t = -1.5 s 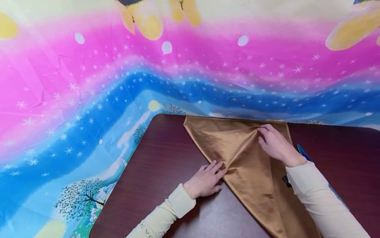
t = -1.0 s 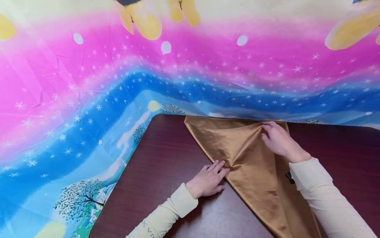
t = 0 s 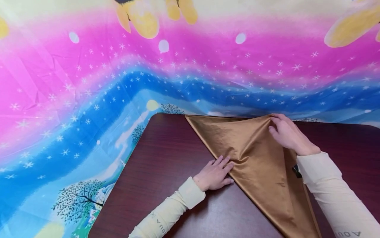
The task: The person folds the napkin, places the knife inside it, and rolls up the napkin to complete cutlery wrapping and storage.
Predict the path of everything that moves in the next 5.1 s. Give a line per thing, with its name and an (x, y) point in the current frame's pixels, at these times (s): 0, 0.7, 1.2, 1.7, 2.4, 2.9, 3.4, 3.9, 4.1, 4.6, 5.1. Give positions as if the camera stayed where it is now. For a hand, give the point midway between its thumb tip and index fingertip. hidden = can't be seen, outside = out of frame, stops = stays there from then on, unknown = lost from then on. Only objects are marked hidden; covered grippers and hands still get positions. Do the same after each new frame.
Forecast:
right hand: (273, 121) (280, 119) (283, 115) (281, 120) (279, 129) (278, 126) (277, 132) (277, 131) (278, 132) (273, 137) (272, 138)

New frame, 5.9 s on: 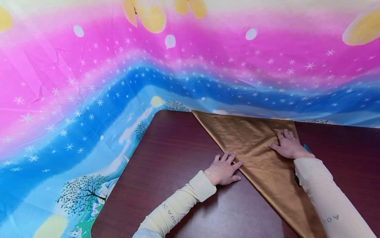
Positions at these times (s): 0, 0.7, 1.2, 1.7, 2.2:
right hand: (276, 138) (263, 144) (263, 144) (261, 144) (261, 147)

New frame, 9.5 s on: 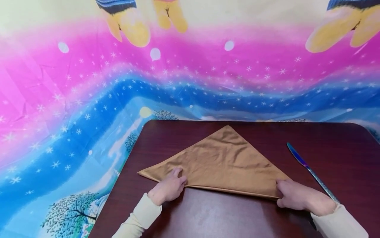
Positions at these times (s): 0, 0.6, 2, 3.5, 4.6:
left hand: (185, 185) (185, 187) (169, 182) (163, 178) (155, 178)

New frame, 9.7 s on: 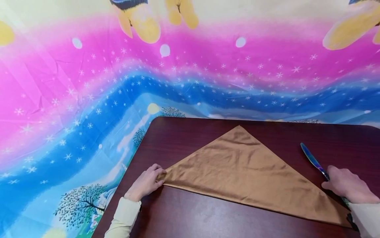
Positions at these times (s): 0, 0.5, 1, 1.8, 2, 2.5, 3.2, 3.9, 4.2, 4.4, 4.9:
iridescent table knife: (325, 175) (327, 173) (327, 171) (319, 168) (316, 167) (309, 165) (300, 167) (294, 169) (292, 170) (289, 171) (283, 174)
left hand: (166, 178) (168, 177) (174, 179) (177, 179) stops
right hand: (330, 187) (333, 183) (334, 182) (327, 177) (324, 176) (317, 174) (308, 177) (302, 177) (300, 178) (296, 178) (288, 177)

